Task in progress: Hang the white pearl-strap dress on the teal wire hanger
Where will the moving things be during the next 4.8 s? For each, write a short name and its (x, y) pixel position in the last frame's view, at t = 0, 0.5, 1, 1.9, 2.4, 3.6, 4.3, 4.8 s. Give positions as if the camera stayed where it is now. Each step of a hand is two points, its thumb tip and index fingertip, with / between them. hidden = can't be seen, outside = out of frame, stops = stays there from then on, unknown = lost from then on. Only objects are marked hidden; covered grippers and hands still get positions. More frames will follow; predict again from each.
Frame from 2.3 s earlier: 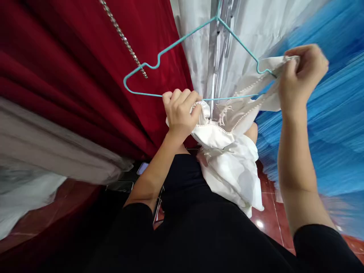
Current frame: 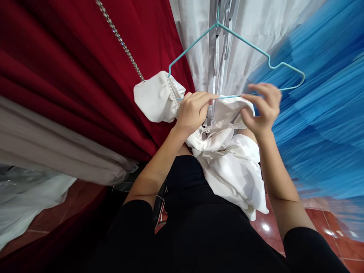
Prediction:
white pearl-strap dress: (221, 150) (224, 145) (220, 146) (216, 143) (226, 147) (227, 151) (223, 157) (215, 152)
left hand: (206, 101)/(217, 102) (203, 103)/(215, 102) (203, 103)/(214, 102) (116, 75)/(119, 70) (197, 103)/(199, 92) (197, 102)/(203, 104) (175, 124)/(177, 117) (135, 64)/(135, 61)
right hand: (244, 104)/(242, 96) (303, 74)/(312, 88) (237, 82)/(238, 85) (215, 95)/(219, 102) (214, 98)/(216, 103) (244, 110)/(245, 99) (227, 99)/(226, 102) (229, 101)/(228, 104)

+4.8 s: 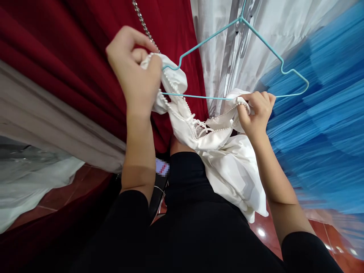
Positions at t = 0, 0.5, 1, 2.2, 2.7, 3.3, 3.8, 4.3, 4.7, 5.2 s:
teal wire hanger: (234, 64) (236, 66) (234, 66) (232, 64) (233, 65) (229, 63) (231, 64) (224, 64) (220, 62) (224, 64)
white pearl-strap dress: (222, 152) (224, 152) (229, 147) (225, 147) (222, 143) (227, 146) (231, 150) stops
left hand: (152, 57)/(152, 55) (216, 101)/(225, 102) (213, 103)/(224, 104) (178, 80)/(183, 61) (145, 74)/(155, 69) (168, 101)/(173, 98) (209, 103)/(217, 97) (205, 101)/(214, 97) (201, 98)/(210, 94) (202, 99)/(212, 96)
right hand: (241, 101)/(239, 104) (242, 103)/(238, 104) (324, 96)/(346, 93) (226, 97)/(226, 101) (227, 96)/(227, 102) (225, 98)/(225, 102) (226, 104)/(222, 103) (304, 66)/(293, 62) (283, 77)/(276, 72) (297, 72)/(297, 80)

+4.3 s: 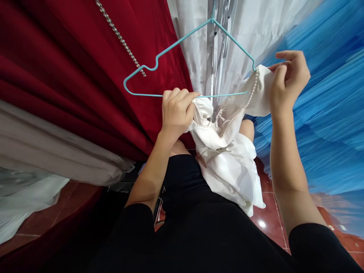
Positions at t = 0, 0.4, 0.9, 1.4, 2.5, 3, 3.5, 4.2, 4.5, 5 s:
teal wire hanger: (207, 64) (203, 61) (207, 64) (217, 63) (216, 64) (217, 65) (210, 65) (211, 64) (214, 64) (214, 63)
white pearl-strap dress: (225, 148) (225, 148) (224, 148) (224, 150) (214, 151) (217, 152) (221, 143) (217, 147) (217, 148) (213, 140)
left hand: (193, 101)/(201, 97) (188, 99)/(196, 94) (189, 100)/(199, 96) (197, 104)/(207, 94) (173, 98)/(175, 86) (206, 94)/(211, 89) (199, 101)/(211, 98) (202, 100)/(211, 96) (198, 94)/(203, 78) (113, 65)/(125, 54)
right hand: (282, 62)/(272, 59) (265, 74)/(258, 69) (277, 68)/(278, 76) (256, 100)/(249, 97) (223, 101)/(219, 100) (224, 101)/(218, 97) (301, 88)/(310, 87) (213, 95)/(215, 97) (215, 96)/(217, 101) (216, 94)/(218, 98)

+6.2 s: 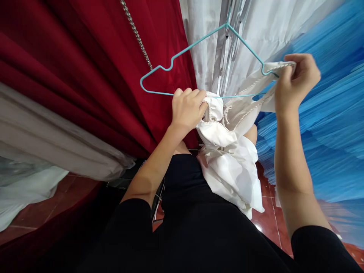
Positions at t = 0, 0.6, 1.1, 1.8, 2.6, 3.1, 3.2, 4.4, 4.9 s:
teal wire hanger: (220, 65) (229, 66) (223, 65) (228, 68) (222, 67) (223, 66) (222, 66) stops
white pearl-strap dress: (229, 149) (227, 153) (228, 159) (222, 152) (226, 146) (220, 148) (220, 148) (228, 150) (231, 152)
left hand: (204, 100)/(206, 103) (207, 103)/(212, 102) (178, 122)/(178, 114) (172, 50)/(167, 27) (210, 104)/(222, 102) (214, 105)/(220, 99) (215, 105)/(221, 99) (203, 110)/(206, 109) (202, 102)/(208, 101)
right hand: (293, 66)/(283, 62) (243, 106)/(241, 98) (238, 102)/(232, 101) (239, 104)/(233, 101) (314, 83)/(320, 92) (226, 91)/(227, 88) (220, 96)/(221, 102) (220, 96)/(218, 102) (258, 83)/(274, 56)

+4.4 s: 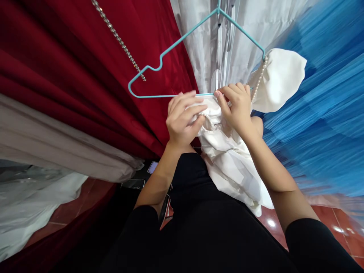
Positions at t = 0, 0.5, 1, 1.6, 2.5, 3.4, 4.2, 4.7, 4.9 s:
teal wire hanger: (214, 58) (213, 61) (209, 58) (218, 60) (221, 59) (221, 59) (217, 58) stops
white pearl-strap dress: (229, 147) (233, 149) (234, 147) (231, 150) (223, 150) (226, 141) (220, 141) stops
left hand: (199, 108)/(202, 106) (199, 100)/(205, 98) (194, 96)/(202, 94) (200, 111)/(207, 101) (161, 49)/(157, 27) (203, 98)/(214, 99) (197, 99)/(210, 98) stops
right hand: (215, 92)/(215, 98) (256, 73)/(271, 39) (302, 72)/(296, 64) (229, 95)/(221, 93) (231, 98)/(224, 94) (330, 43)/(351, 33) (286, 80)/(292, 59) (286, 82)/(293, 70) (288, 88)/(297, 76)

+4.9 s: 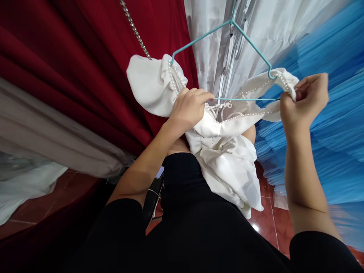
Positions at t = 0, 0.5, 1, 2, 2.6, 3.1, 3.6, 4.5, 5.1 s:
white pearl-strap dress: (220, 143) (224, 146) (222, 146) (217, 141) (225, 150) (223, 144) (225, 150) (218, 148) (221, 150)
left hand: (201, 101)/(213, 101) (206, 102)/(218, 102) (207, 103)/(219, 102) (125, 71)/(131, 50) (198, 99)/(206, 92) (187, 101)/(204, 93) unknown
right hand: (287, 101)/(297, 91) (272, 98)/(280, 88) (262, 83)/(266, 73) (226, 94)/(223, 99) (232, 97)/(229, 92) (310, 71)/(297, 68) (242, 97)/(240, 88) (231, 101)/(227, 101) (276, 105)/(275, 95)

